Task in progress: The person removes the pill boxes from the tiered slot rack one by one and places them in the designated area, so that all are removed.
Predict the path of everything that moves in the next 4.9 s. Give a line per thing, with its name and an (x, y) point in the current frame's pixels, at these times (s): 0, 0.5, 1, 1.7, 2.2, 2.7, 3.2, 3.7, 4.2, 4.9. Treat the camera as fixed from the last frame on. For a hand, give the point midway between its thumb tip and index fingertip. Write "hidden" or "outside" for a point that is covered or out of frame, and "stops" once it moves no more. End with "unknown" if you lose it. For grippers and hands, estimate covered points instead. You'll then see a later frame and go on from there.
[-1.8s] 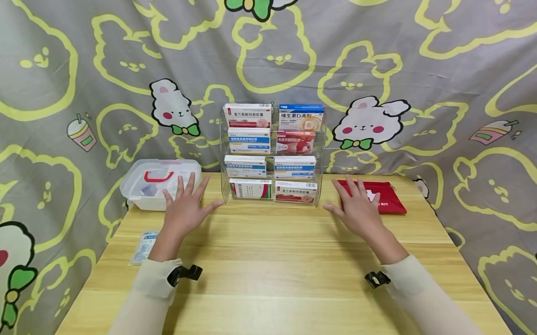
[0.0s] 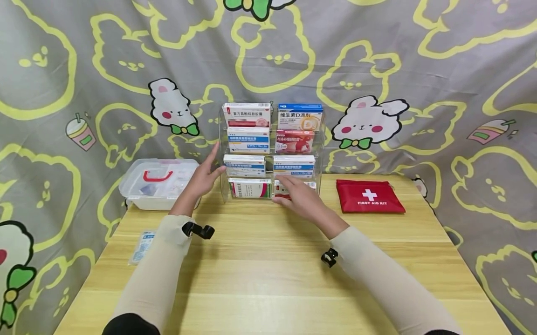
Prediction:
right hand: (273, 187) (270, 186) (267, 183) (265, 184) (265, 185) (266, 183) (268, 181) (270, 179) (270, 174) (275, 175)

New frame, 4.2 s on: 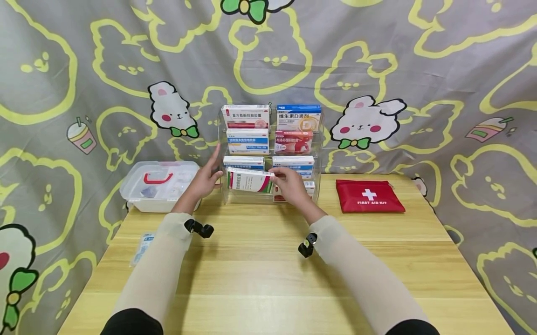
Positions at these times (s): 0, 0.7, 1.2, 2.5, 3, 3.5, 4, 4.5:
white, green and pink pill box: (251, 181) (253, 183) (255, 198) (253, 230) stops
right hand: (269, 175) (274, 175) (275, 190) (270, 222) (270, 224) (269, 224) (266, 230) (265, 238)

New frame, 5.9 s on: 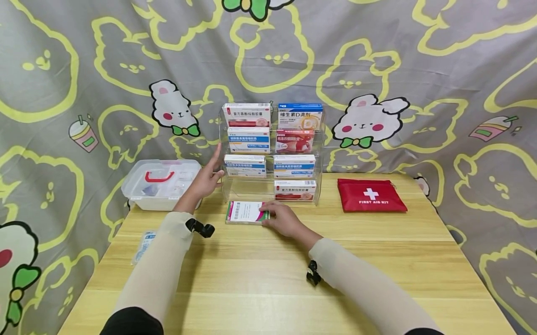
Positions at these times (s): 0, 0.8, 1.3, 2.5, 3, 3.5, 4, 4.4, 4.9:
right hand: (260, 217) (259, 216) (258, 216) (278, 208) (294, 200) (305, 189) stops

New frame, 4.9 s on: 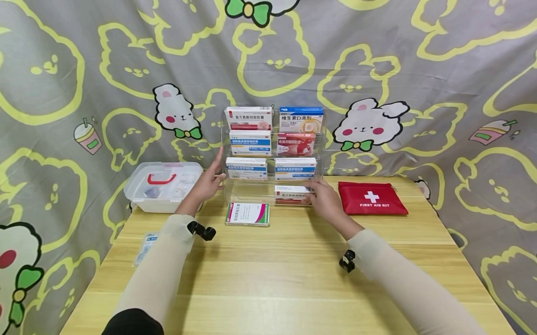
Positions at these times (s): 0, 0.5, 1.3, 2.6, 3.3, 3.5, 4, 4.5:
white and red pill box: (295, 195) (295, 195) (294, 191) (297, 202) (300, 232) stops
right hand: (305, 190) (306, 190) (307, 186) (310, 197) (313, 220) (314, 222) (310, 226) (309, 228)

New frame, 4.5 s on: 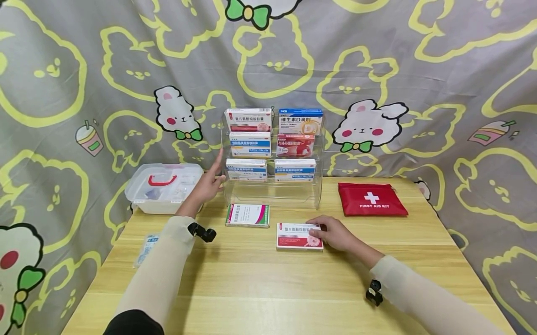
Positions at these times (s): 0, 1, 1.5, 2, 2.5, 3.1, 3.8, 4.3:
white and red pill box: (300, 236) (300, 236) (299, 236) (297, 229) (294, 220) (293, 215) stops
right hand: (309, 229) (307, 241) (307, 244) (304, 237) (301, 227) (300, 222) (299, 221) (294, 209)

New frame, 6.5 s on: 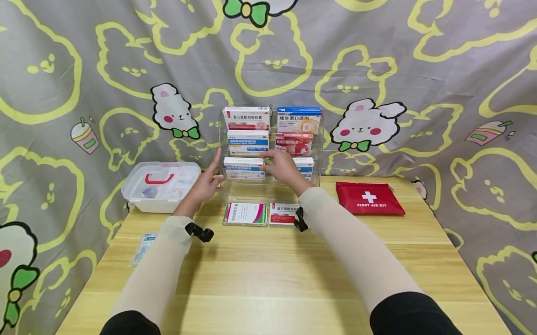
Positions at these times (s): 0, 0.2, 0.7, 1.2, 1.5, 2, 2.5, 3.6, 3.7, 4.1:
white and blue pill box: (244, 167) (245, 168) (245, 168) (245, 168) (246, 166) (247, 163) (249, 160) (250, 174) (251, 178) (255, 196)
right hand: (259, 161) (259, 161) (259, 161) (260, 161) (260, 159) (262, 156) (265, 152) (268, 166) (268, 171) (272, 189)

